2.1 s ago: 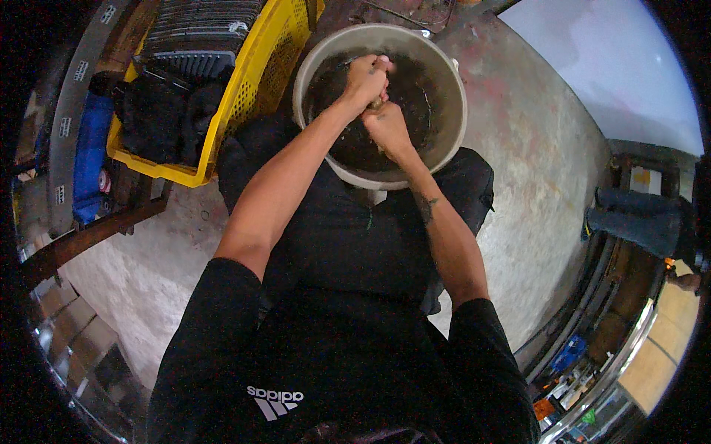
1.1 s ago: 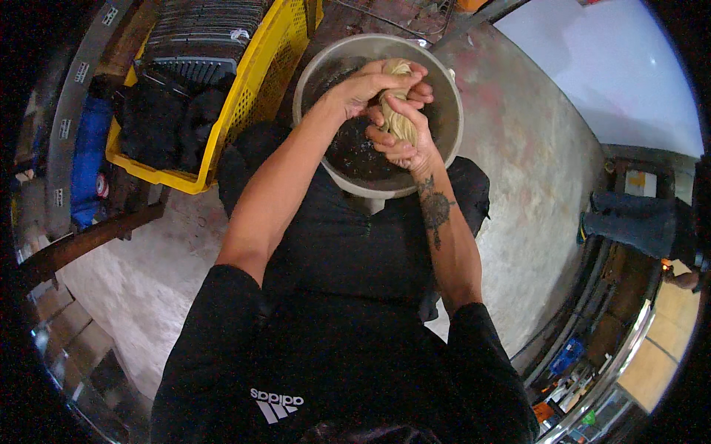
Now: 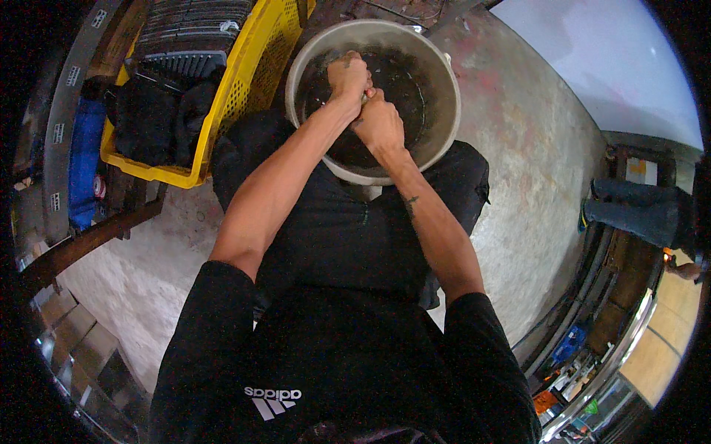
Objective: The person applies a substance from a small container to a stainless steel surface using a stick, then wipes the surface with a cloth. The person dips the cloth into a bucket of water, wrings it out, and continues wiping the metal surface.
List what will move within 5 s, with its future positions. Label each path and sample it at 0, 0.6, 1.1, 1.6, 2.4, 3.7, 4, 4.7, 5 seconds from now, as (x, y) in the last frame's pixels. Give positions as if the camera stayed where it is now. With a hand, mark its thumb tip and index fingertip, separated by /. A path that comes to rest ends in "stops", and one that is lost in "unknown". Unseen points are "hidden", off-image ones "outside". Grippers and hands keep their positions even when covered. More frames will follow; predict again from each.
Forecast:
pale yellow cloth: (364, 97) (383, 99) (369, 99) (378, 87) (387, 95) outside outside hidden hidden
grey-white rag: hidden hidden hidden hidden hidden hidden (373, 107) (389, 94) (392, 98)
left hand: (361, 53)/(363, 66) (413, 54)/(407, 62) (362, 51)/(363, 54) (390, 44)/(374, 48) (401, 64)/(394, 66) unknown
right hand: (356, 115)/(372, 101) (365, 106)/(368, 116) (363, 109)/(371, 103) (362, 98)/(374, 86) (381, 155)/(380, 139) (354, 116)/(358, 114) (373, 78)/(379, 81) (395, 69)/(368, 71) (414, 64)/(379, 75)

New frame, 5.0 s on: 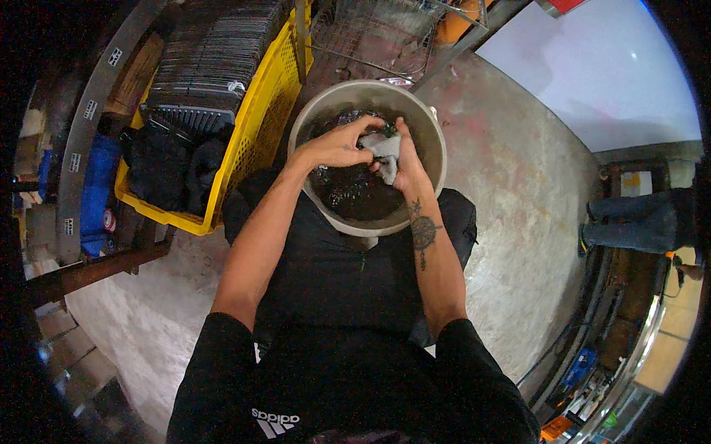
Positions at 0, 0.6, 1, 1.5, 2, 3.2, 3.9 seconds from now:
left hand: (372, 156)/(379, 133) (377, 139)/(381, 123) (348, 160)/(382, 127) (346, 168)/(341, 165) (345, 164)/(344, 157) stops
right hand: (401, 119)/(371, 131) (389, 120)/(372, 128) (358, 158)/(354, 153) (356, 174)/(359, 162) (362, 161)/(367, 153) (356, 175)/(357, 166) (356, 167)/(366, 156)

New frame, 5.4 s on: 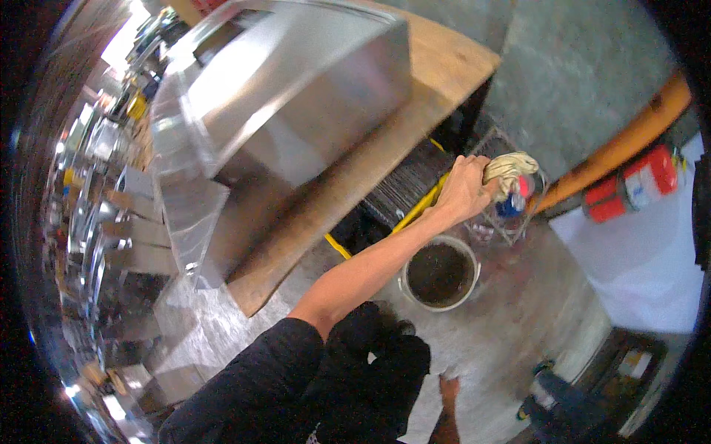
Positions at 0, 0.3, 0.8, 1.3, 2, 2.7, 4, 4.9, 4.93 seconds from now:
pale yellow cloth: (510, 172) outside (242, 50) (250, 51) stops
grey-white rag: hidden (454, 387) (433, 298) (236, 311) (166, 336) (141, 331) (222, 258) (254, 304) (257, 305)
left hand: (494, 180)/(484, 170) (302, 13)/(291, 17) (220, 68)/(217, 64) (235, 334)/(242, 325) (139, 333)/(142, 331) (130, 310)/(127, 301) (258, 392)/(259, 386) (210, 281)/(203, 265) (212, 279)/(205, 262)
right hand: (441, 374)/(451, 370) (439, 387)/(445, 394) (407, 296)/(436, 287) (227, 314)/(239, 300) (180, 307)/(187, 304) (130, 326)/(141, 315) (226, 270)/(227, 264) (255, 317)/(254, 304) (258, 317)/(257, 304)

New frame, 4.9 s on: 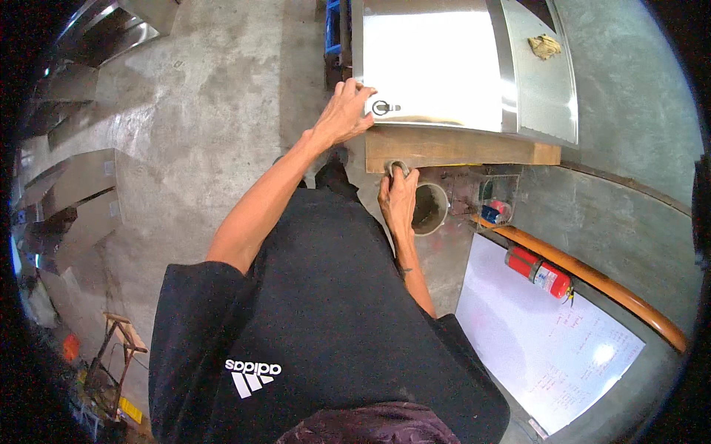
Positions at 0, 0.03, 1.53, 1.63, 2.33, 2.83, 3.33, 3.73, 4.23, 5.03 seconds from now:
grey-white rag: (398, 168) (397, 169) (378, 111) (379, 111) (256, 66) outside outside outside outside outside
left hand: (365, 113)/(368, 92) (368, 112)/(373, 92) (227, 198)/(234, 183) (223, 209)/(230, 196) (219, 96)/(226, 76) outside outside outside outside outside
right hand: (388, 176)/(395, 166) (388, 177)/(394, 167) (376, 127)/(379, 119) (376, 126)/(379, 117) (271, 89)/(280, 85) outside outside outside outside outside

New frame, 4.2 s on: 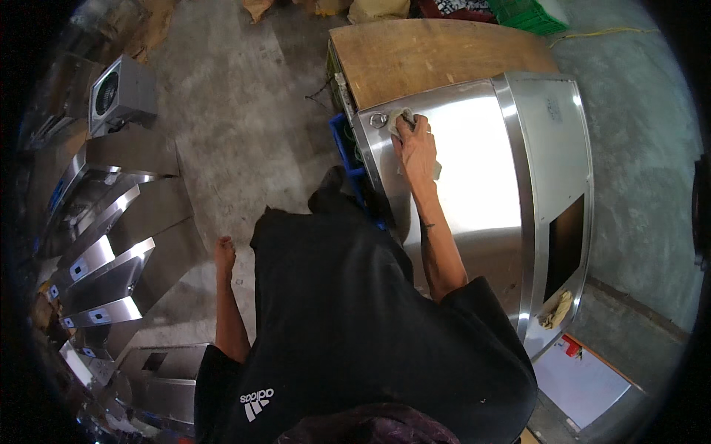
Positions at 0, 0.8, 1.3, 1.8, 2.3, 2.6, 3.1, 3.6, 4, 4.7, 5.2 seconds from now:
grey-white rag: (400, 122) (422, 142) (398, 153) (379, 133) (378, 136) (369, 129) (354, 158) (406, 139) (467, 121) (513, 96) (512, 95)
left hand: (232, 236)/(232, 232) (380, 132)/(378, 110) (377, 113)/(385, 104) (306, 141)/(316, 130) (304, 149)/(314, 136) (307, 148)/(317, 133) (346, 163)/(349, 147) (414, 123)/(408, 110) (456, 105)/(456, 106) (385, 69)/(391, 73) (381, 61)/(387, 66)
right hand: (400, 138)/(403, 118) (408, 154)/(420, 141) (384, 168)/(395, 151) (373, 145)/(375, 128) (374, 144)/(374, 128) (365, 145)/(369, 138) (360, 149)/(371, 147) (414, 145)/(404, 144) (470, 123)/(475, 121) (504, 98)/(512, 96) (510, 102)/(517, 100)

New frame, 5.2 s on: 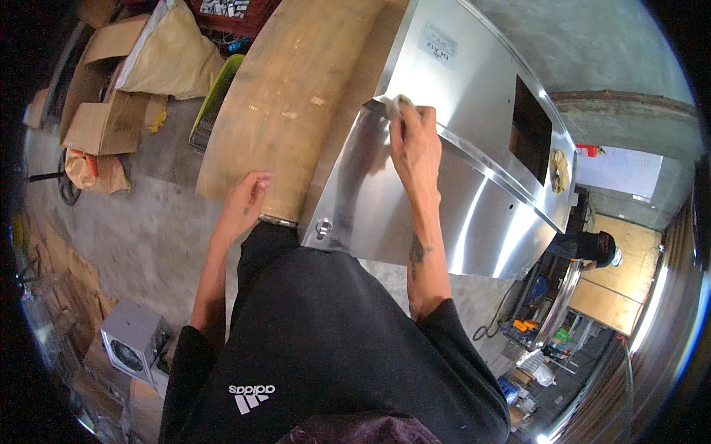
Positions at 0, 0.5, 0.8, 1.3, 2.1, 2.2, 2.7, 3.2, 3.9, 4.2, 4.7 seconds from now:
grey-white rag: (397, 105) (413, 110) (432, 79) (423, 79) (436, 85) (435, 84) (432, 79) (428, 81) stops
left hand: (262, 183)/(268, 176) (258, 167)/(263, 160) (255, 153)/(257, 141) (248, 159)/(224, 120) stops
right hand: (402, 118)/(406, 104) (409, 123)/(416, 111) (429, 94)/(430, 82) (425, 90)/(425, 77) (410, 113)/(397, 100) (405, 112)/(393, 98) (413, 110)/(398, 96) (405, 113)/(389, 95) (412, 114)/(394, 100) (426, 110)/(414, 96) (395, 101)/(392, 86)

